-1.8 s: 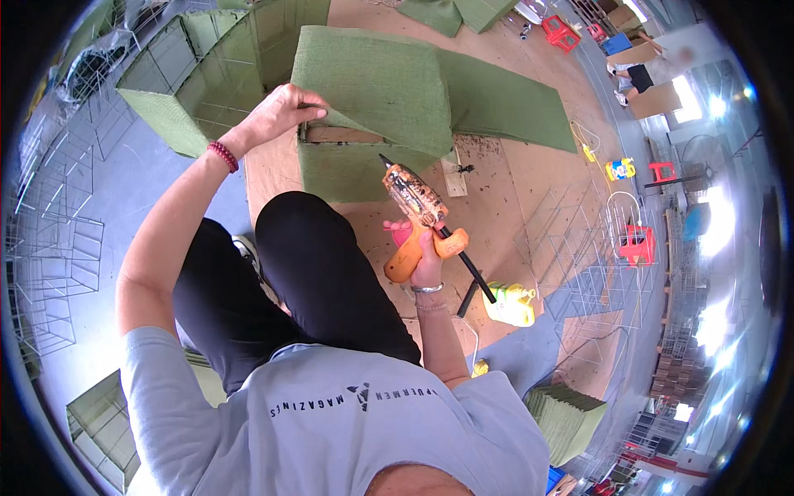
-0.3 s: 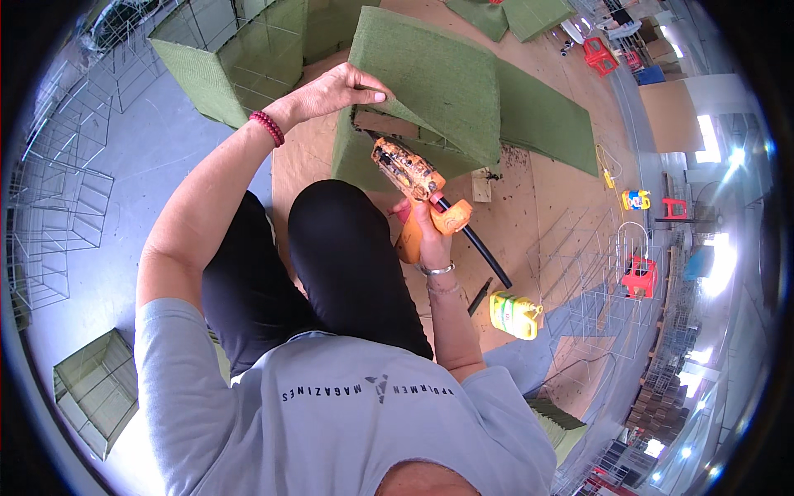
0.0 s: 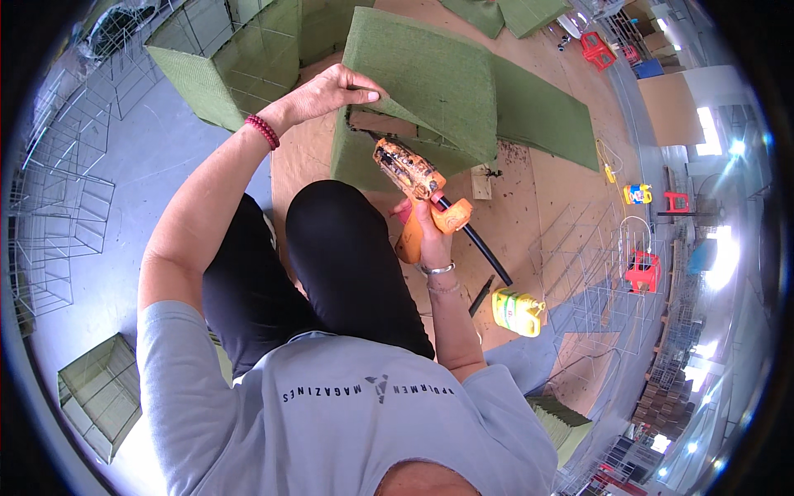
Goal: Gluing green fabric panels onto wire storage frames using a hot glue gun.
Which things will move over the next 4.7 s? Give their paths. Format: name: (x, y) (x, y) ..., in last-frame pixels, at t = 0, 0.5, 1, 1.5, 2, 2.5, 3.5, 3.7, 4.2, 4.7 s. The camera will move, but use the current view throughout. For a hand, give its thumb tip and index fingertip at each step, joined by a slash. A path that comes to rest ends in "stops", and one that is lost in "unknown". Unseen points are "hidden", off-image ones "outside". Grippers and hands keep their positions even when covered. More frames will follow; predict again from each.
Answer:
orange hot glue gun: (418, 182) (427, 182) (436, 186) (443, 189) (446, 190) (457, 192) (473, 198) (476, 199) (483, 204) (491, 207)
right hand: (418, 202)/(412, 193) (427, 202)/(419, 195) (439, 204)/(429, 197) (448, 207)/(436, 198) (450, 208)/(439, 197) (461, 209)/(451, 200) (477, 215)/(463, 210) (481, 218)/(467, 210) (487, 221)/(470, 214) (491, 222)/(480, 216)

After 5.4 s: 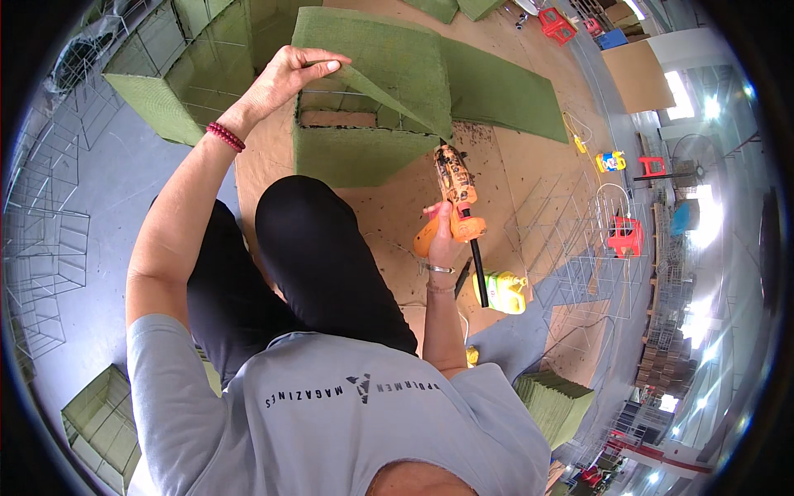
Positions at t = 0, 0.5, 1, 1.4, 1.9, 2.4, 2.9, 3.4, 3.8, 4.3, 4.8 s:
orange hot glue gun: (457, 190) (443, 189) (422, 185) (411, 185) (402, 183) (401, 182) (395, 181) (384, 179) (377, 175) (359, 173) (354, 168)
left hand: (340, 66)/(348, 63) (335, 74)/(341, 72) (336, 77)/(343, 73) (336, 77)/(343, 75) (335, 77)/(342, 75) (335, 78)/(343, 76) stops
right hand: (444, 203)/(437, 207) (432, 204)/(423, 208) (413, 204)/(407, 206) (400, 206)/(397, 208) (394, 205)/(387, 208) (385, 207)/(387, 207) (383, 206)/(384, 207) (375, 205)/(377, 206) (371, 203)/(371, 203) (353, 204)/(361, 197) (349, 197)/(356, 195)

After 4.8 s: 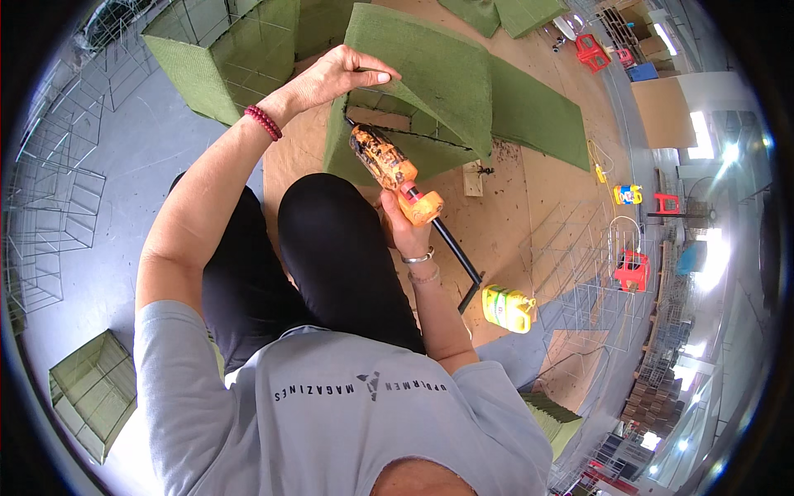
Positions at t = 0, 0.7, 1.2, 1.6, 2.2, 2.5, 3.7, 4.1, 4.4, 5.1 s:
orange hot glue gun: (392, 167) (406, 174) (487, 232) (475, 204) (480, 193) stops
green fabric-covered wire frame box: (412, 95) (415, 96) (432, 93) (416, 89) (416, 88) (422, 89) (420, 85) stops
left hand: (389, 78)/(395, 79) (391, 77)/(397, 79) (357, 97)/(360, 95) (326, 119)/(335, 113) (313, 128)/(330, 119) (316, 135)/(335, 124) (313, 142)/(331, 121) (317, 136)/(328, 125) (318, 137)/(329, 121) (387, 130)/(394, 95)
right hand: (381, 195)/(387, 194) (397, 202)/(397, 197) (491, 234)/(479, 227) (480, 201)/(473, 198) (496, 176)/(473, 180) (477, 166)/(460, 169) (412, 139)/(419, 96) (395, 151)/(383, 158) (371, 138)/(361, 140) (367, 139)/(357, 141)

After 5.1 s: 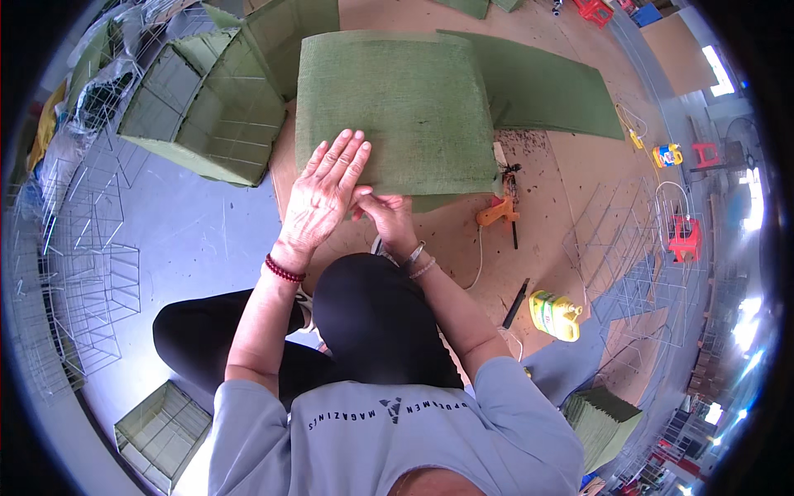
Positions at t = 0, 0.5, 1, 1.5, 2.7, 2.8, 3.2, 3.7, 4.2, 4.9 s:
green fabric-covered wire frame box: (393, 119) (394, 118) (400, 115) (405, 118) (405, 119) (409, 120) (405, 119) (405, 117) (411, 117) (397, 121)
left hand: (370, 187)/(366, 145) (364, 193)/(360, 151) (395, 186)/(397, 144) (411, 193)/(417, 145) (443, 191)/(450, 155) (447, 194)/(453, 156) (457, 182)/(468, 156) (473, 180)/(478, 155) (463, 182)/(470, 150) (411, 183)/(407, 145)
right hand: (356, 195)/(348, 198) (387, 196)/(382, 198) (397, 189)/(387, 190) (414, 189)/(409, 194) (461, 189)/(458, 193) (463, 188)/(460, 192) (465, 182)/(461, 187) (479, 179)/(475, 186) (479, 181)/(493, 155) (445, 177)/(454, 143)

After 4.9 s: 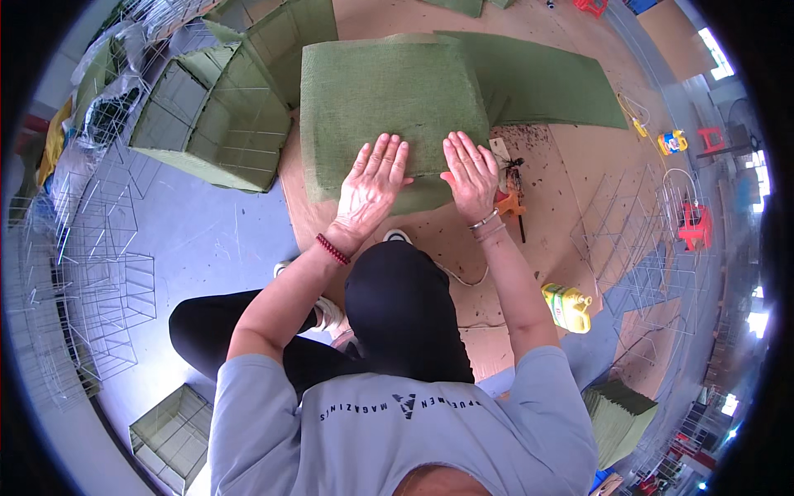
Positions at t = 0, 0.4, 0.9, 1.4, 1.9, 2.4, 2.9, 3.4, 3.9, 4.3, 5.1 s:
green fabric-covered wire frame box: (391, 124) (388, 129) (387, 129) (382, 128) (391, 128) (389, 124) (394, 112) (422, 123) (413, 122) (407, 123) (406, 122)
left hand: (409, 181)/(402, 145) (359, 192)/(350, 154) (335, 206)/(313, 153) (338, 195)/(336, 159) (351, 203)/(345, 147) (370, 183)/(368, 140) (321, 115)/(334, 117) (334, 130)/(339, 141) (316, 154)/(313, 165) (313, 160)/(309, 174) (311, 169)/(306, 173)
right hand: (441, 174)/(446, 140) (402, 183)/(400, 145) (364, 193)/(363, 146) (384, 182)/(397, 133) (412, 182)/(426, 133) (414, 183)/(435, 143) (486, 148)/(480, 139) (547, 170)/(500, 154) (523, 170)/(483, 153) (508, 164)/(492, 164) (458, 172)/(452, 174)

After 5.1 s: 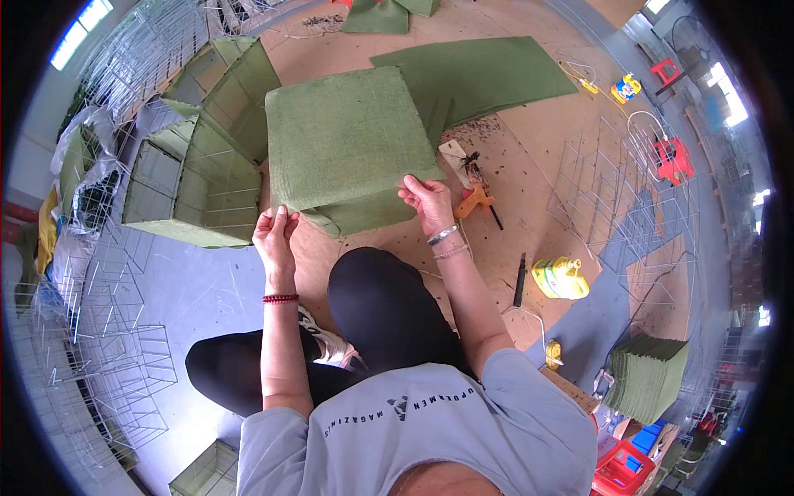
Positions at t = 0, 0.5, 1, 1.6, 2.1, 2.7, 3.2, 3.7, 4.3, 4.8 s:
orange hot glue gun: (478, 195) (478, 195) (478, 195) (482, 174) (518, 185) (215, 340) (145, 371) (156, 352) (175, 334) (170, 336)
left hand: (280, 208)/(276, 213) (324, 204)/(306, 167) (313, 199)/(329, 169) (310, 199)/(324, 173) (331, 195)/(340, 166) (313, 192)/(322, 178) (310, 184)/(326, 167) stops
right hand: (409, 178)/(405, 180) (406, 180)/(401, 185) (452, 295)/(453, 298) (474, 203)/(476, 205) (531, 200)/(527, 190) (417, 266)/(409, 249) (383, 250)/(380, 238) (373, 241)/(379, 234) (380, 238)/(386, 232) (385, 235)/(386, 233)

